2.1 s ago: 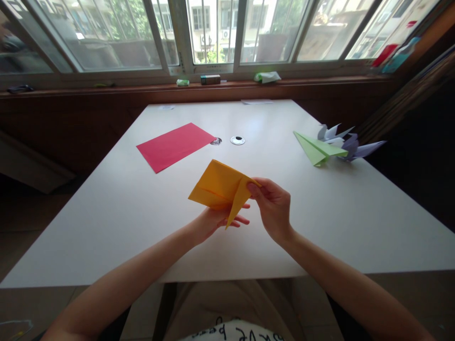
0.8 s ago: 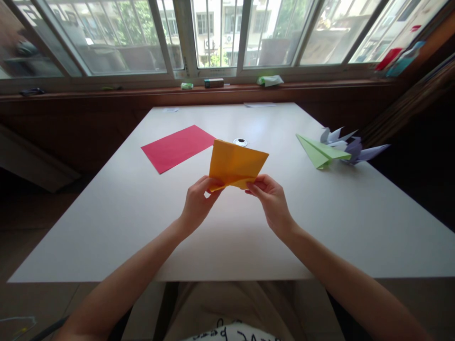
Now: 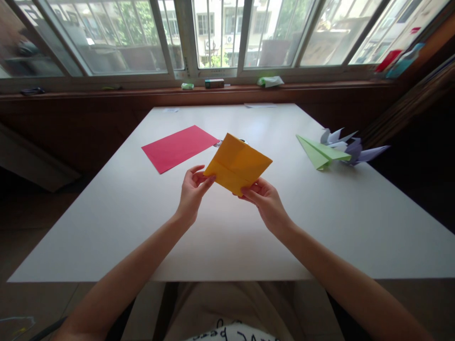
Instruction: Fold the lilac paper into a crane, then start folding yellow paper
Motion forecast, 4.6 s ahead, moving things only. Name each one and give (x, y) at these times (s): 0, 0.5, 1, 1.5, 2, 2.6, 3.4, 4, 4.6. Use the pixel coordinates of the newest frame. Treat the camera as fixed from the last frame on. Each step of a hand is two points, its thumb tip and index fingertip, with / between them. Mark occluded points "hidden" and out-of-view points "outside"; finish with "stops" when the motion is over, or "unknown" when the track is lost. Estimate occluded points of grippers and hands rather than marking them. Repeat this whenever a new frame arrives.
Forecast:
yellow folded paper: (237, 164) (228, 168) (232, 182) (238, 194) (235, 195) (233, 210) (230, 215) (240, 208) (238, 198)
left hand: (214, 176)/(207, 167) (214, 181)/(218, 182) (220, 194)/(233, 184) (227, 194)/(232, 190) (231, 200)/(231, 194) (231, 195)/(229, 194) (228, 190)/(223, 194) (238, 213)/(244, 188) (229, 199)/(240, 191)
right hand: (242, 187)/(242, 182) (244, 185)/(250, 174) (236, 206)/(233, 197) (247, 188)/(242, 192) (241, 201)/(238, 202) (244, 202)/(241, 205) (234, 211)/(233, 212) (242, 195)/(244, 200) (246, 201)/(246, 190)

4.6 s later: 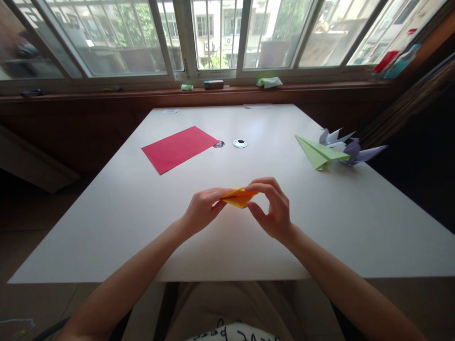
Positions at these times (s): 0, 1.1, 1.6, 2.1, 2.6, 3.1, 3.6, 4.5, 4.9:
yellow folded paper: (238, 198) (250, 208) (251, 205) (250, 207) (230, 209) (234, 206) (237, 201) (241, 215) (243, 216)
left hand: (230, 199)/(240, 191) (235, 214)/(249, 200) (236, 214)/(250, 204) (236, 212)/(244, 201) (224, 186)/(219, 186) (223, 183)/(223, 186) (222, 184)/(218, 184) (243, 223)/(243, 203) (248, 243)/(252, 218)
right hand: (246, 202)/(246, 190) (259, 189)/(260, 192) (256, 192)/(257, 191) (257, 189)/(260, 190) (249, 187)/(252, 188) (251, 189)/(255, 190) (261, 186)/(264, 190) (248, 195)/(248, 197) (249, 196)/(248, 199)

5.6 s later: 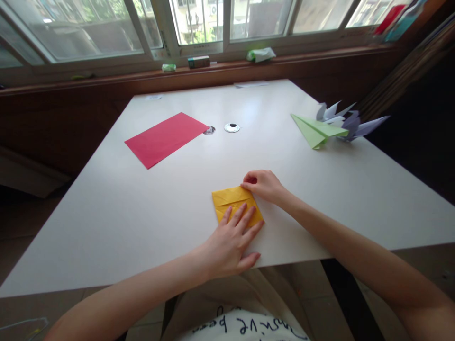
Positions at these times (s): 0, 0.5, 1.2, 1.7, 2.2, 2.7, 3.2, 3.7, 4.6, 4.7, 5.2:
yellow folded paper: (237, 205) (237, 205) (230, 188) (229, 190) (226, 196) (224, 199) (226, 199) (228, 204) (230, 207) (230, 207) (234, 215)
left hand: (260, 257)/(263, 222) (262, 256)/(267, 227) (231, 203)/(235, 202) (232, 211)/(225, 185) (222, 193)/(218, 181) (222, 197)/(223, 178) (219, 218)/(226, 197) (211, 211)/(217, 208) (214, 197)/(216, 191) (217, 197)/(217, 191) (222, 202)/(224, 192)
right hand: (244, 184)/(243, 186) (244, 184)/(244, 187) (252, 195)/(241, 194) (248, 196)/(241, 200) (239, 206)/(234, 209) (235, 198)/(223, 187) (241, 212)/(230, 193) (248, 202)/(243, 204) (247, 192)/(239, 190) (246, 193)/(239, 190) (236, 200)/(237, 195)

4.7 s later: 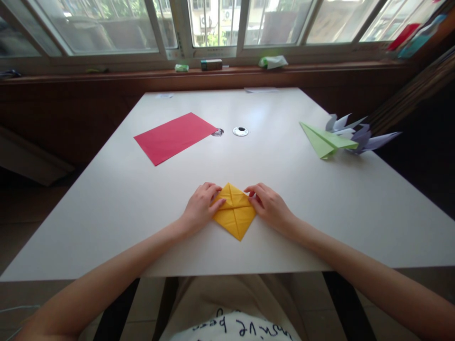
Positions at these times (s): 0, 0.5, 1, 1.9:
yellow folded paper: (235, 210) (238, 219) (232, 209) (236, 211)
left hand: (222, 199)/(223, 193) (227, 204)/(230, 195) (227, 190)/(227, 189) (223, 189)/(221, 199)
right hand: (251, 197)/(245, 194) (242, 204)/(242, 199) (239, 190)/(239, 193) (241, 188)/(243, 192)

